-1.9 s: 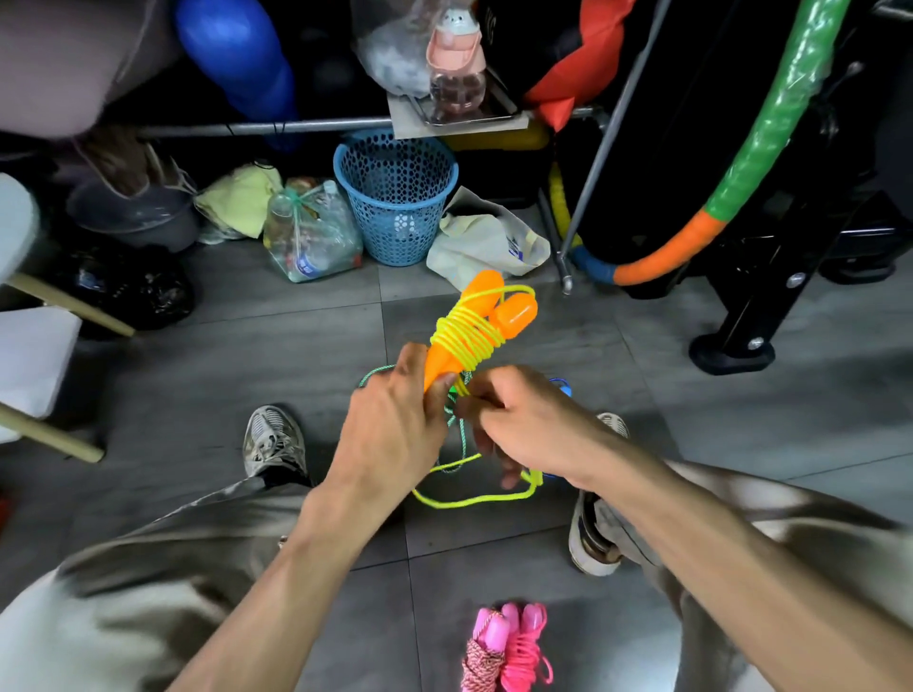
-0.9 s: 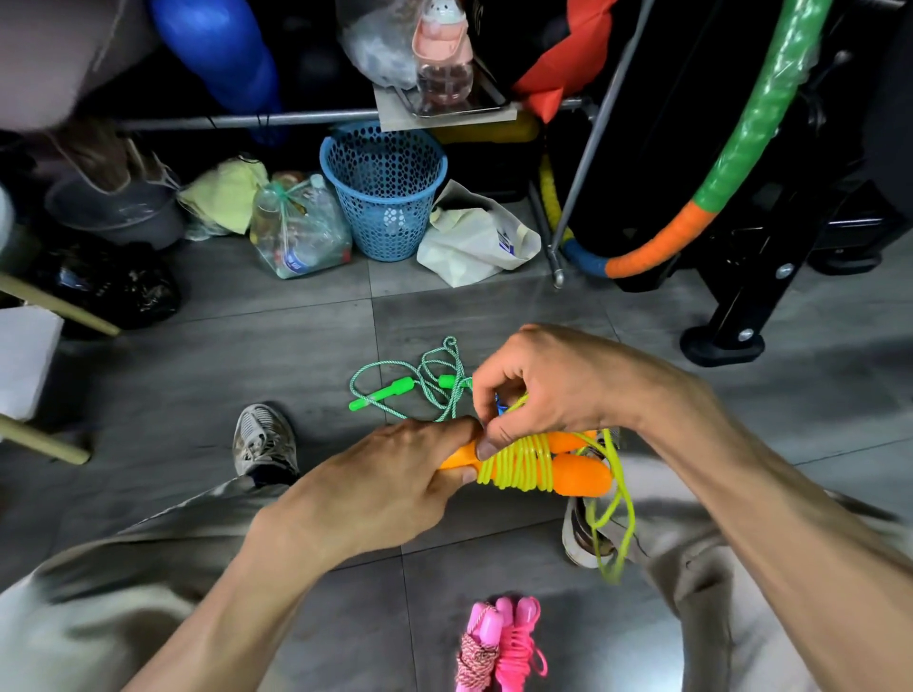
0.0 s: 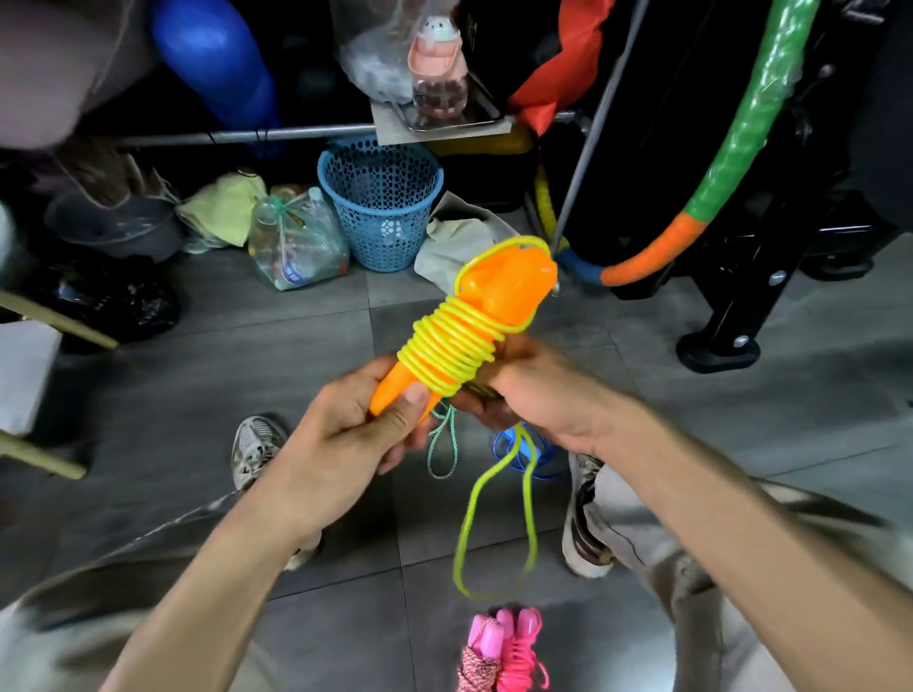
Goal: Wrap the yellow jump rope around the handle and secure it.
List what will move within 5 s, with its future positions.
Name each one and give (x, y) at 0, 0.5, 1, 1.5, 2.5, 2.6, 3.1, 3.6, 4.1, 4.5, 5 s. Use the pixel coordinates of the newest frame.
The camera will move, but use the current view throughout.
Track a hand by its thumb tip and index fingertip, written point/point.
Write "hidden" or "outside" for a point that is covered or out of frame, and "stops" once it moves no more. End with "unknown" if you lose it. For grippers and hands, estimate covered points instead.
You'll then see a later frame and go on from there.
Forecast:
yellow jump rope with orange handles: (456, 340) (438, 328) (463, 388) (528, 437) (455, 354) (446, 361) (426, 390) (419, 381) (426, 404) (417, 392) (442, 382)
left hand: (429, 387)/(428, 408) (420, 360)/(402, 383) (444, 407)/(428, 398) (477, 468)/(459, 482) (452, 420)/(429, 384) (460, 444)/(450, 393) (435, 449)/(422, 435) (400, 416)/(391, 382) (460, 481)/(468, 422) (422, 415)/(437, 402) (473, 434)/(444, 355)
right hand: (455, 379)/(450, 399) (469, 388)/(477, 414) (488, 381)/(496, 368) (524, 356)/(510, 365) (467, 338)/(482, 355) (457, 354)/(464, 371) (436, 390)/(446, 389) (427, 383)/(438, 390) (437, 408)/(463, 411) (434, 405)/(464, 430) (442, 375)/(457, 395)

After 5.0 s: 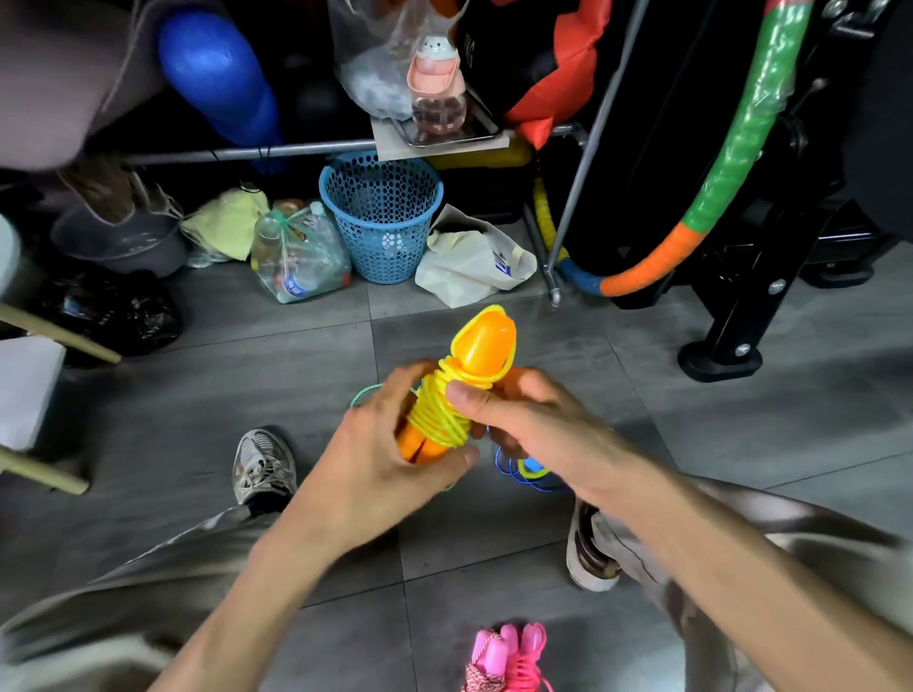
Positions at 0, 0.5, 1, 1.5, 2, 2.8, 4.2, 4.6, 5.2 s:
yellow jump rope with orange handles: (441, 399) (429, 429) (440, 408) (432, 406) (445, 574) (458, 677) (428, 691) (427, 691) outside
left hand: (472, 451)/(443, 371) (475, 472)/(460, 413) (476, 445)/(456, 380) (467, 448)/(444, 327) (471, 539)/(457, 518) (439, 628)/(455, 618) (424, 603)/(373, 626) (423, 631)/(386, 639) (454, 649)/(431, 633)
right hand: (441, 393)/(455, 412) (437, 407)/(486, 454) (459, 407)/(482, 411) (448, 420)/(466, 379) (487, 519)/(463, 493) (477, 621)/(469, 605) (484, 626)/(443, 599) (460, 615)/(443, 609) (469, 587)/(461, 603)

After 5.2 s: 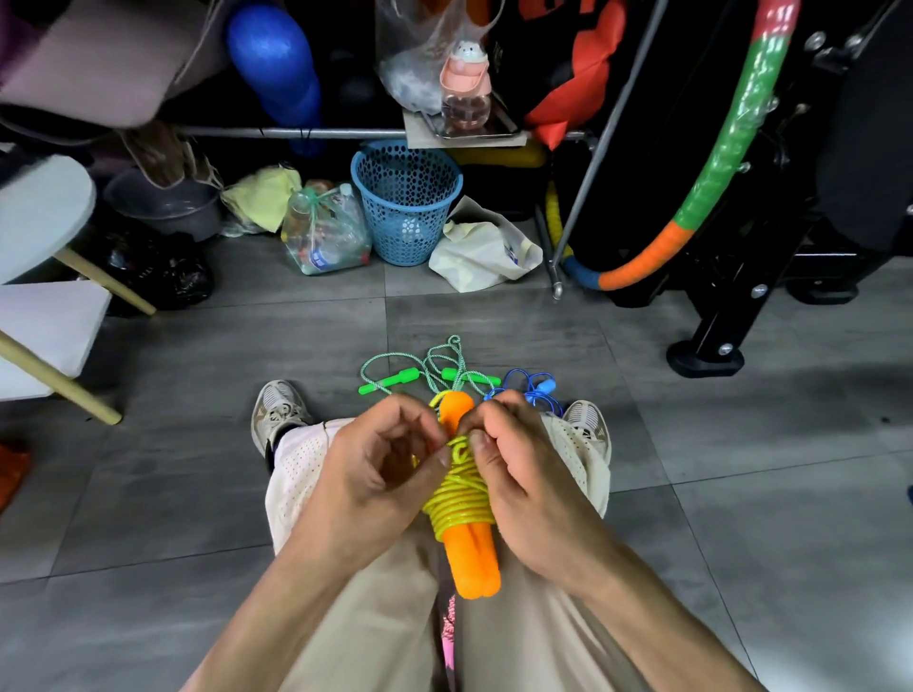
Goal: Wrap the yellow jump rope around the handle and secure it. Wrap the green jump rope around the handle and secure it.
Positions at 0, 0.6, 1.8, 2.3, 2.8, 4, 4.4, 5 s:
yellow jump rope with orange handles: (461, 495) (455, 481) (456, 465) (430, 597) (427, 616) (423, 581) stops
green jump rope: (429, 372) (429, 372) (429, 372) (429, 372) (429, 372) (429, 372) (424, 368) (404, 443)
left hand: (456, 459)/(440, 448) (471, 420)/(453, 425) (461, 483)/(444, 411) (468, 445)/(465, 402) (465, 454)/(463, 416) (391, 442)/(395, 440) (393, 438)/(397, 432) (380, 430)/(386, 423)
right hand: (468, 431)/(462, 447) (469, 430)/(469, 422) (475, 444)/(485, 431) (449, 564)/(443, 553) (449, 585)/(443, 573) (417, 406)/(409, 369) (415, 400)/(406, 367) (410, 466)/(414, 463)

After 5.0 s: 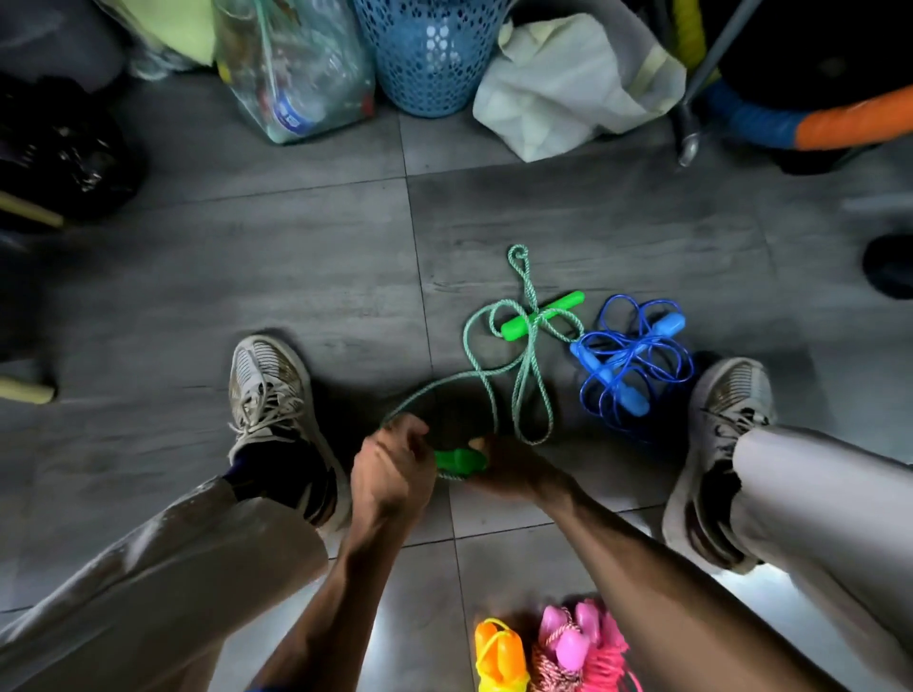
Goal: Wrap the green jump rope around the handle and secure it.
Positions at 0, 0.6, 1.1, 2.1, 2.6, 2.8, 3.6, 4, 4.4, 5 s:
green jump rope: (459, 457) (592, 427) (581, 436) (549, 398) (584, 473) (606, 491) (506, 423) (562, 457) (466, 390) (470, 422)
left hand: (419, 444)/(427, 425) (576, 454)/(552, 375) (631, 548)/(604, 527) unknown
right hand: (468, 476)/(473, 467) (688, 591)/(612, 523) outside unknown

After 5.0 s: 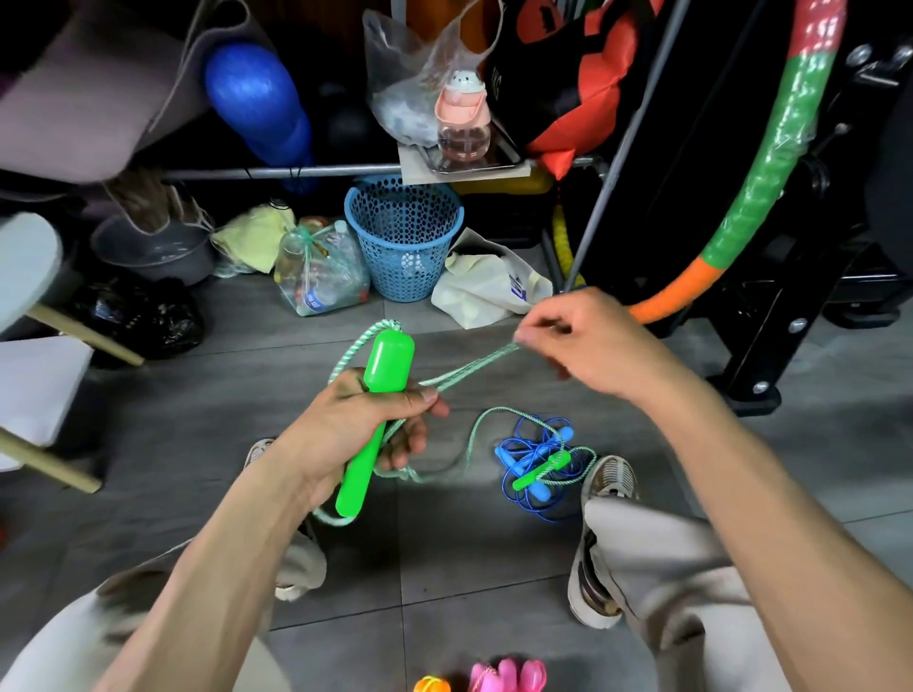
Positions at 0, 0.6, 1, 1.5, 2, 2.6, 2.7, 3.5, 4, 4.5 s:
green jump rope: (378, 407) (380, 407) (384, 407) (365, 372) (389, 389) (380, 392) (380, 394) (379, 404) (388, 406) (376, 399)
left hand: (441, 397)/(445, 418) (438, 384)/(448, 407) (452, 403)/(451, 413) (415, 382)/(411, 371) (427, 384)/(421, 416) (442, 373)/(429, 407) (441, 374)/(432, 405) (442, 387)/(436, 415) (450, 392)/(446, 418) (438, 382)/(429, 409)
right hand: (522, 327)/(523, 340) (456, 389)/(447, 385) (525, 329)/(521, 344) (559, 314)/(556, 332) (442, 405)/(433, 386) (596, 293)/(592, 303) (598, 296)/(599, 281) (641, 274)/(625, 266) (473, 371)/(463, 369) (620, 289)/(610, 273)

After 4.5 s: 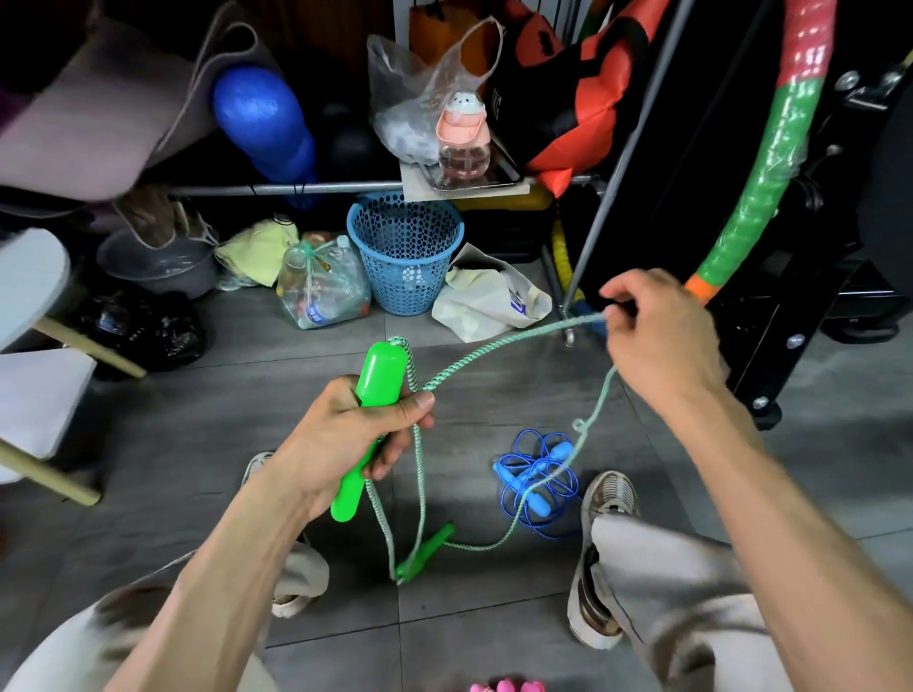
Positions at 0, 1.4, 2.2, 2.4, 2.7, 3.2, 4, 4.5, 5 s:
green jump rope: (374, 417) (373, 426) (380, 471) (392, 453) (406, 445) (414, 458) (474, 391) (479, 400) (450, 391)
left hand: (435, 401)/(426, 426) (443, 411)/(430, 434) (416, 381)/(429, 393) (407, 381)/(425, 380) (456, 442)/(459, 440) (471, 468)/(471, 467) (487, 431)/(485, 448) (488, 420)/(495, 428) (454, 406)/(475, 424)
right hand: (615, 309)/(605, 293) (469, 381)/(449, 377) (383, 504)/(372, 477) (410, 435)/(414, 429) (441, 389)/(453, 387) (423, 405)/(416, 397) (470, 348)/(445, 343) (483, 339)/(456, 329) (511, 323)/(488, 327)

